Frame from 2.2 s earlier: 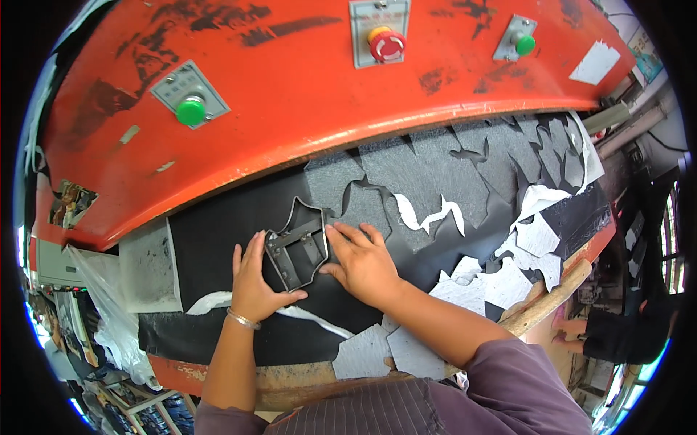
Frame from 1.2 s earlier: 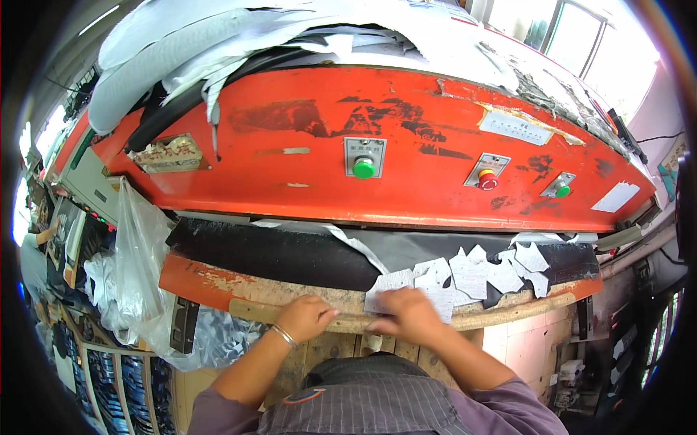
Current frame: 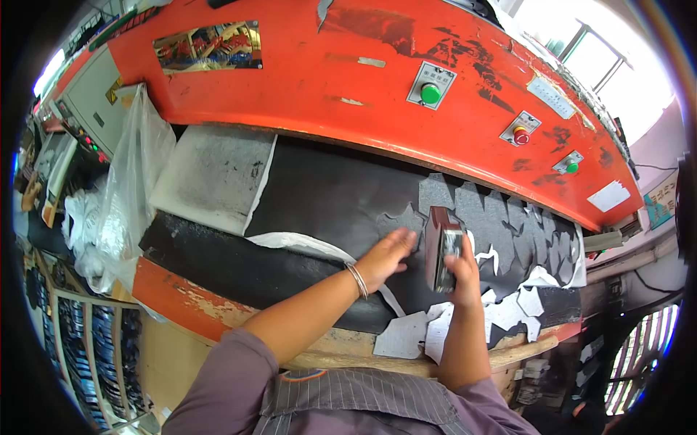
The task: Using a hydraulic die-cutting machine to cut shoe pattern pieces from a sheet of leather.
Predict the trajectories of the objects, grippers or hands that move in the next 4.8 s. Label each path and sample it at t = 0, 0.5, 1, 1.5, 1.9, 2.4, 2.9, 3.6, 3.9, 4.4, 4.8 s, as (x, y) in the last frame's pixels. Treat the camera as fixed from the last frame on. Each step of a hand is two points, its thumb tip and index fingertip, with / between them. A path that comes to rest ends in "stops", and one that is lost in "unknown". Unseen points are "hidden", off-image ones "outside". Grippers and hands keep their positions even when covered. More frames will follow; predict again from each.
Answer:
metal cutting die: (443, 250) (414, 293) (406, 195) (387, 177) (388, 176) (388, 189) (388, 189) (388, 189) (388, 189) (399, 214) (385, 295)
sliding press table with wooden handle: (343, 326) (343, 326) (343, 326) (343, 326) (343, 326) (343, 326) (343, 326) (350, 318) (318, 297) (308, 294) (308, 294)
black leather sheet: (403, 212) (403, 212) (403, 212) (403, 212) (403, 212) (403, 212) (403, 212) (421, 255) (420, 236) (409, 236) (409, 236)
cut leather piece with white backing: hidden (392, 293) (329, 311) stops
cut leather piece with white backing: hidden hidden hidden hidden hidden hidden hidden hidden hidden (379, 208) (383, 185)
left hand: (415, 237)/(415, 236) (400, 308)/(398, 260) (348, 287)/(351, 265) (376, 221)/(355, 176) (369, 210)/(350, 175) (360, 206)/(342, 174) (419, 166)/(397, 172) (328, 339)/(318, 342) (324, 343)/(318, 341) (350, 271)/(353, 259) (381, 214)/(351, 173)
right hand: (443, 260)/(441, 237) (399, 302)/(405, 282) (397, 222)/(394, 214) (399, 200)/(406, 172) (396, 201)/(417, 174) (412, 207)/(429, 183) (589, 188)/(601, 192) (347, 359)/(353, 345) (357, 278)/(375, 257) (392, 206)/(393, 200) (398, 289)/(392, 272)

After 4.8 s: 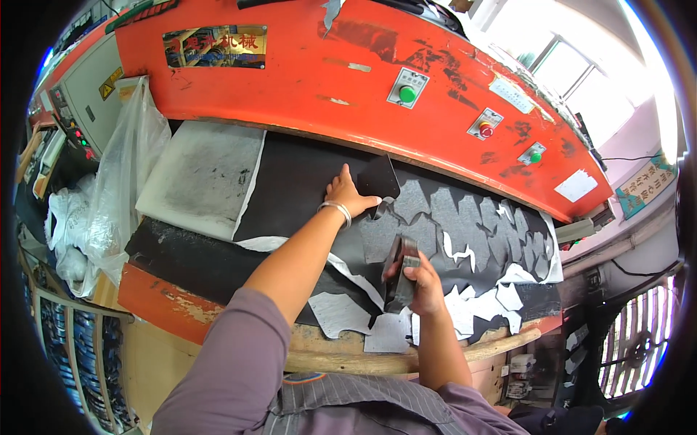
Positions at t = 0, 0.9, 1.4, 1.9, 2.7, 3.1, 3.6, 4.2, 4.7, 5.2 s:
metal cutting die: (400, 274) (369, 217) (336, 206) (335, 196) (342, 198) (341, 201) (341, 197) (343, 197) hidden hidden
black leather sheet: (408, 223) (408, 223) (408, 223) (408, 223) (408, 223) (408, 223) (408, 223) (408, 223) (408, 223) (414, 248)
cut leather piece with white backing: (378, 179) (404, 336) (388, 321) stops
left hand: (379, 207)/(345, 171) (395, 354)/(394, 336) (316, 243)/(305, 193) (303, 239)/(301, 184) (317, 247)/(309, 224) (314, 256)/(313, 237) (308, 249)/(307, 233) (308, 243)/(307, 225) (453, 167)/(440, 174) (330, 316)/(315, 318)
right hand: (410, 269)/(400, 256) (374, 248)/(374, 240) (350, 236)/(361, 211) (349, 224)/(360, 199) (358, 227)/(367, 205) (361, 232)/(367, 208) (359, 228)/(367, 204) (361, 225)/(370, 202) (582, 184)/(589, 191) (352, 344)/(354, 308)

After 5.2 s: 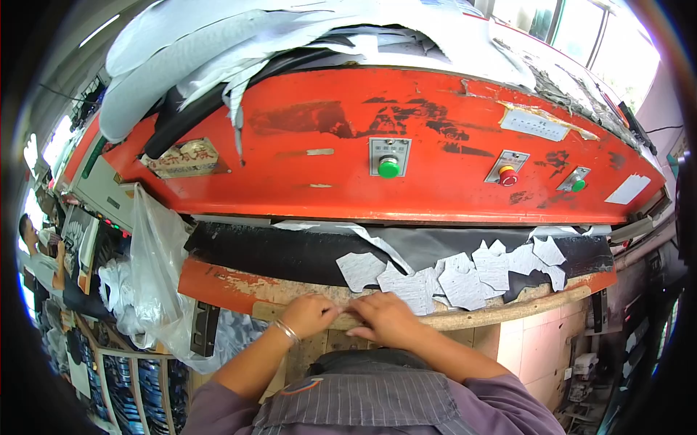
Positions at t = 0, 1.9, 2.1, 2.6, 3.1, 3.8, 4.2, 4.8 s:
metal cutting die: hidden (327, 186) (326, 179) (338, 172) (341, 179) hidden hidden (343, 189)
sliding press table with wooden handle: (348, 285) (324, 293) (324, 293) (324, 293) (324, 293) (324, 293) (340, 265) (325, 291)
black leather sheet: (430, 243) (416, 231) (416, 231) (416, 231) (416, 231) (416, 231) (431, 218) (399, 232)
left hand: (340, 308)/(331, 310) (323, 244)/(313, 222) (332, 219)/(312, 189) (340, 201)/(320, 177) (340, 200)/(319, 174) (438, 152)/(427, 161) (345, 304)/(339, 307) (327, 319)/(323, 320)
right hand: (357, 331)/(358, 302) (345, 201)/(343, 195) (343, 195)/(342, 186) (361, 185)/(367, 172) (362, 182)/(368, 171) (593, 143)/(600, 139) (556, 141)/(553, 129) (355, 192)/(372, 181)

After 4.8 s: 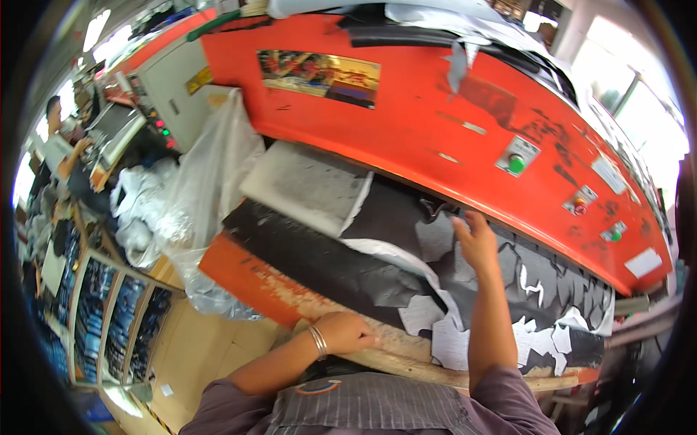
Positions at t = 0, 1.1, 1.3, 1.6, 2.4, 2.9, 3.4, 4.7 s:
metal cutting die: (438, 209) (446, 285) (400, 255) (359, 233) (371, 227) (376, 218) (374, 228) (375, 220)
sliding press table with wooden handle: (365, 296) (350, 306) stops
black leather sheet: (463, 266) (447, 254) stops
black cut leather piece: hidden (388, 320) (394, 299) stops
left hand: (378, 333)/(368, 331) (397, 309)/(397, 298) (373, 257)/(373, 246) (343, 242)/(331, 210) (345, 234)/(335, 203) (339, 240)/(329, 210) (340, 238)/(340, 221) (343, 237)/(340, 225)
right hand: (453, 219)/(466, 212) (437, 298)/(443, 276) (407, 287)/(408, 259) (383, 257)/(372, 238) (369, 213)/(360, 196) (399, 215)/(404, 218) (393, 241)/(412, 229) (405, 228)/(413, 213)

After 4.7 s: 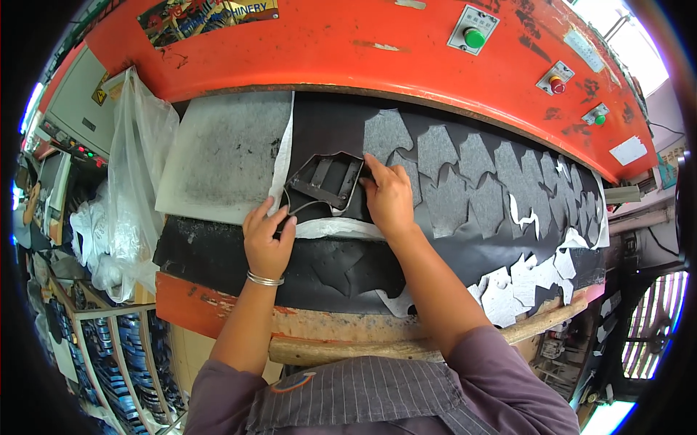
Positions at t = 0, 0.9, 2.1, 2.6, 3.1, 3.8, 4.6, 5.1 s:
metal cutting die: (323, 185) (335, 184) (328, 186) (326, 192) (328, 189) (325, 187) (335, 151) (335, 151)
left hand: (291, 221)/(281, 207) (313, 224)/(294, 182) (300, 221)/(285, 184) (299, 230)/(264, 182) (297, 224)/(280, 192) (282, 213)/(276, 201) (283, 218)/(275, 198) (534, 147)/(522, 144)
right hand: (366, 182)/(370, 160) (354, 219)/(375, 181) (362, 199)/(374, 143) (327, 167)/(326, 159) (353, 193)/(363, 180) (357, 215)/(375, 179) (362, 221)/(389, 183) (627, 140)/(623, 157)

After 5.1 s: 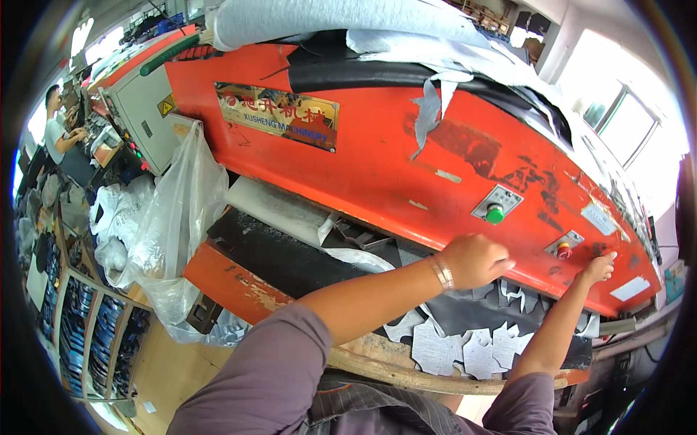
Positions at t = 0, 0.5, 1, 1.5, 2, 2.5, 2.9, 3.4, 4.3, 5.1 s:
metal cutting die: (357, 234) (357, 234) (357, 234) (336, 283) (331, 327) (372, 236) (354, 229) (356, 223) (360, 221) hidden
sliding press table with wooden handle: (332, 281) (368, 296) (339, 312) (319, 342) stops
black leather sheet: (468, 304) (475, 291) (452, 287) (426, 287) stops
black cut leather piece: hidden hidden hidden (342, 286) (328, 327) (326, 338) (326, 338) (326, 338) (326, 338) hidden
left hand: (503, 262)/(497, 258) (378, 322)/(369, 320) (352, 353)/(341, 351) (321, 309)/(314, 282) (334, 337)/(342, 301) (324, 296)/(317, 266) (326, 252)/(319, 225) (327, 245)/(323, 220) (331, 241)/(324, 206) (467, 266)/(455, 266)
right hand: (613, 251)/(610, 266) (599, 277)/(595, 266) (377, 294)/(378, 276) (357, 309)/(362, 303) (338, 362)/(340, 343) (351, 211)/(370, 220) (350, 223)/(373, 212) (358, 254)/(396, 214) (366, 257)/(404, 221) (609, 275)/(608, 273)

